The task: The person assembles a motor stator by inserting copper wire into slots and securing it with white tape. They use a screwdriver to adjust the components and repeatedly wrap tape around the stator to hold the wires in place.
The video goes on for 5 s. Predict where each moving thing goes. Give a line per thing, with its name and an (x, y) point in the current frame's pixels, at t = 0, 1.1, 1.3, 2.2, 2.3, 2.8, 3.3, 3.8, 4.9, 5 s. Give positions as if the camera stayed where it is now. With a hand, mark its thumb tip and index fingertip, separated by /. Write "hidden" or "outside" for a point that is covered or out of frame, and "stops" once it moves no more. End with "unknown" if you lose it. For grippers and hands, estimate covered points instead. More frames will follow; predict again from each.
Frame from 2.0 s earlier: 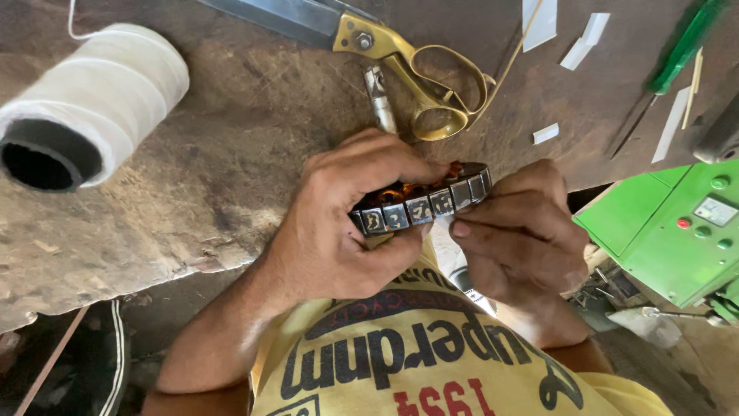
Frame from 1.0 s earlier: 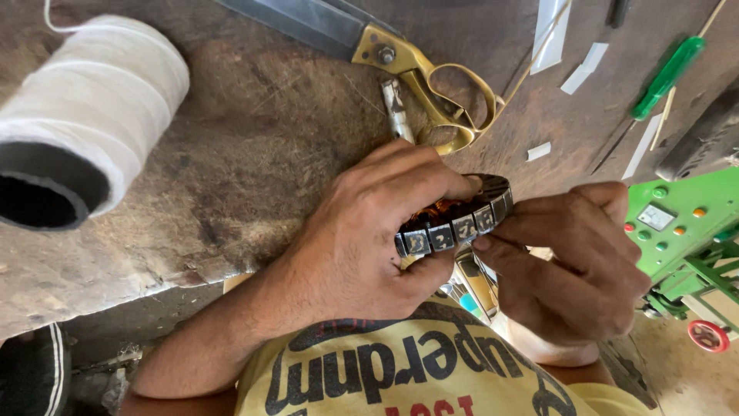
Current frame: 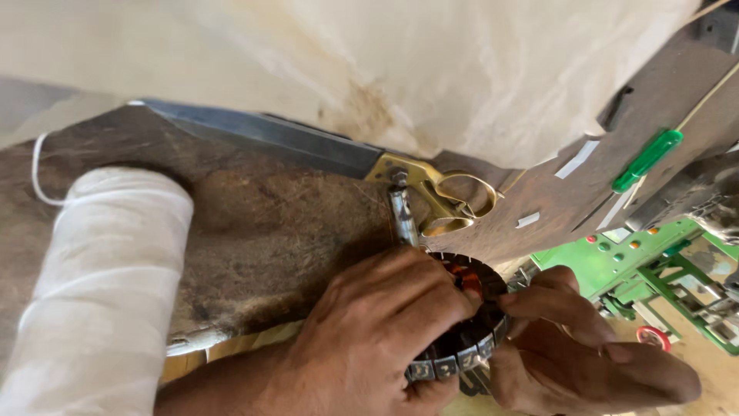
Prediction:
motor stator with copper windings: (460, 314) (452, 311) (433, 292) (428, 244) (429, 246) (438, 251) (438, 241) (441, 238) (438, 237) (435, 242)
small white insulation paper piece: (528, 220) (528, 220) (528, 220) (558, 200) (494, 256) (469, 277) (484, 280) (475, 259) hidden hidden
left hand: (440, 373)/(454, 314) (450, 331)/(463, 303) (442, 301)/(444, 273) (439, 251)/(419, 226) (433, 260)/(422, 225) (441, 262)/(433, 246) (435, 254)/(426, 237) (442, 250)/(427, 233) (440, 253)/(443, 223) (437, 254)/(440, 224)
right hand: (499, 330)/(585, 338) (566, 220)/(578, 219) (508, 220)/(534, 212) (550, 188)/(551, 179) (490, 236)/(498, 228) (470, 258)/(471, 249) (488, 255)/(496, 262) (489, 238)/(489, 248) (464, 223)/(539, 189) (463, 229)/(537, 196)

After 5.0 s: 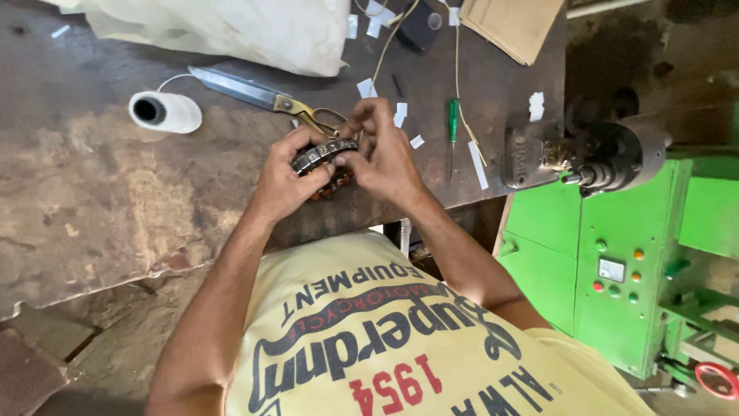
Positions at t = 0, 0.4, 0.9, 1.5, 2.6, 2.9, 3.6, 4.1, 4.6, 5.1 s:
motor stator with copper windings: (324, 161) (329, 163) (323, 162) (324, 162) (326, 157) (328, 156) (327, 155) (327, 159) (348, 204) (349, 205)
small white insulation paper piece: (417, 141) (410, 146) (402, 151) (345, 173) (343, 157) (346, 154) (337, 156) (339, 162) hidden hidden
left hand: (328, 169)/(325, 150) (338, 174)/(310, 143) (331, 178)/(314, 151) (327, 169)/(321, 160) (335, 163)/(327, 150) (335, 163)/(326, 150) (336, 164)/(329, 149) (332, 169)/(325, 151) (343, 227)/(343, 200) (341, 231)/(341, 205)
right hand: (344, 158)/(360, 116) (403, 129)/(405, 116) (399, 148)/(398, 138) (347, 176)/(341, 162) (363, 162)/(358, 157) (367, 157)/(359, 152) (367, 163)/(349, 154) (351, 164)/(356, 135) (369, 211)/(396, 192) (373, 211)/(391, 204)

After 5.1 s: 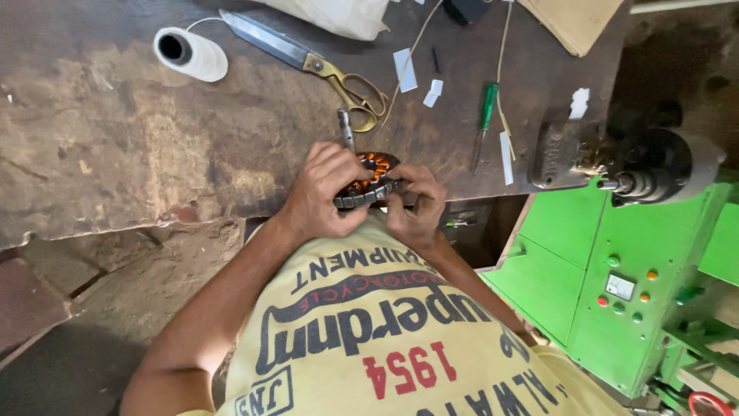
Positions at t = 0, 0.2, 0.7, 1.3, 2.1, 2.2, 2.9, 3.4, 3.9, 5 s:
motor stator with copper windings: (369, 181) (363, 177) (346, 132) (346, 139) (348, 135) (348, 134) (353, 130) (356, 131) (357, 130) (366, 183)
small white insulation paper piece: (436, 87) (436, 87) (435, 86) (446, 79) (369, 137) (370, 137) (365, 132) (369, 131) (371, 131) hidden
left hand: (358, 208)/(362, 180) (358, 196)/(363, 173) (353, 136)/(339, 112) (347, 139)/(344, 132) (352, 141)/(349, 129) (353, 141)/(350, 128) (360, 139)/(356, 125) (362, 138)/(358, 122) (358, 137)/(359, 114) (357, 205)/(370, 175)
right hand: (391, 192)/(412, 186) (384, 184)/(399, 170) (437, 90)/(436, 73) (453, 86)/(446, 75) (380, 144)/(379, 140) (379, 142)/(379, 139) (391, 146)/(375, 137) (394, 140)/(379, 135) (378, 135)/(383, 114) (391, 189)/(409, 173)

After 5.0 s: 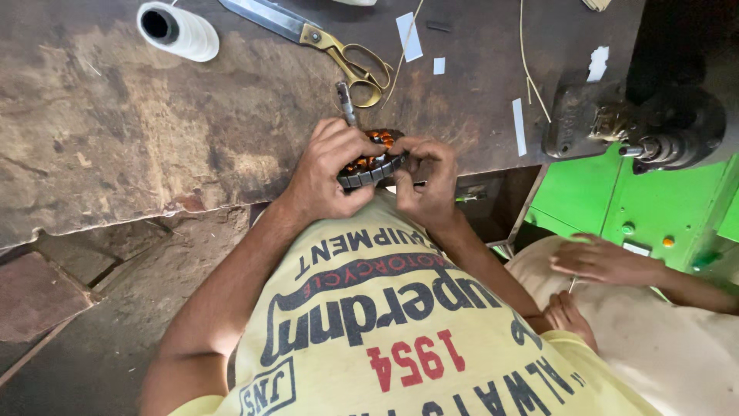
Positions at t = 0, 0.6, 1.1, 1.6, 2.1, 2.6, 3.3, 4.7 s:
motor stator with copper windings: (373, 161) (338, 119) (339, 124) (343, 119) (347, 117) (348, 116) (346, 113) (339, 122)
small white insulation paper piece: (439, 66) (435, 62) (380, 124) (365, 132) (374, 118) (366, 118) hidden hidden
left hand: (365, 184)/(377, 151) (348, 127)/(334, 104) (343, 128)/(340, 111) (349, 124)/(344, 117) (352, 126)/(347, 115) (354, 124)/(346, 115) (350, 124)/(345, 96) (275, 144)/(270, 114)
right hand: (399, 165)/(417, 147) (435, 69)/(447, 52) (388, 129)/(382, 117) (370, 135)/(364, 122) (387, 122)/(385, 114) (385, 122)/(379, 116) (369, 127)/(363, 114) (400, 170)/(398, 153)

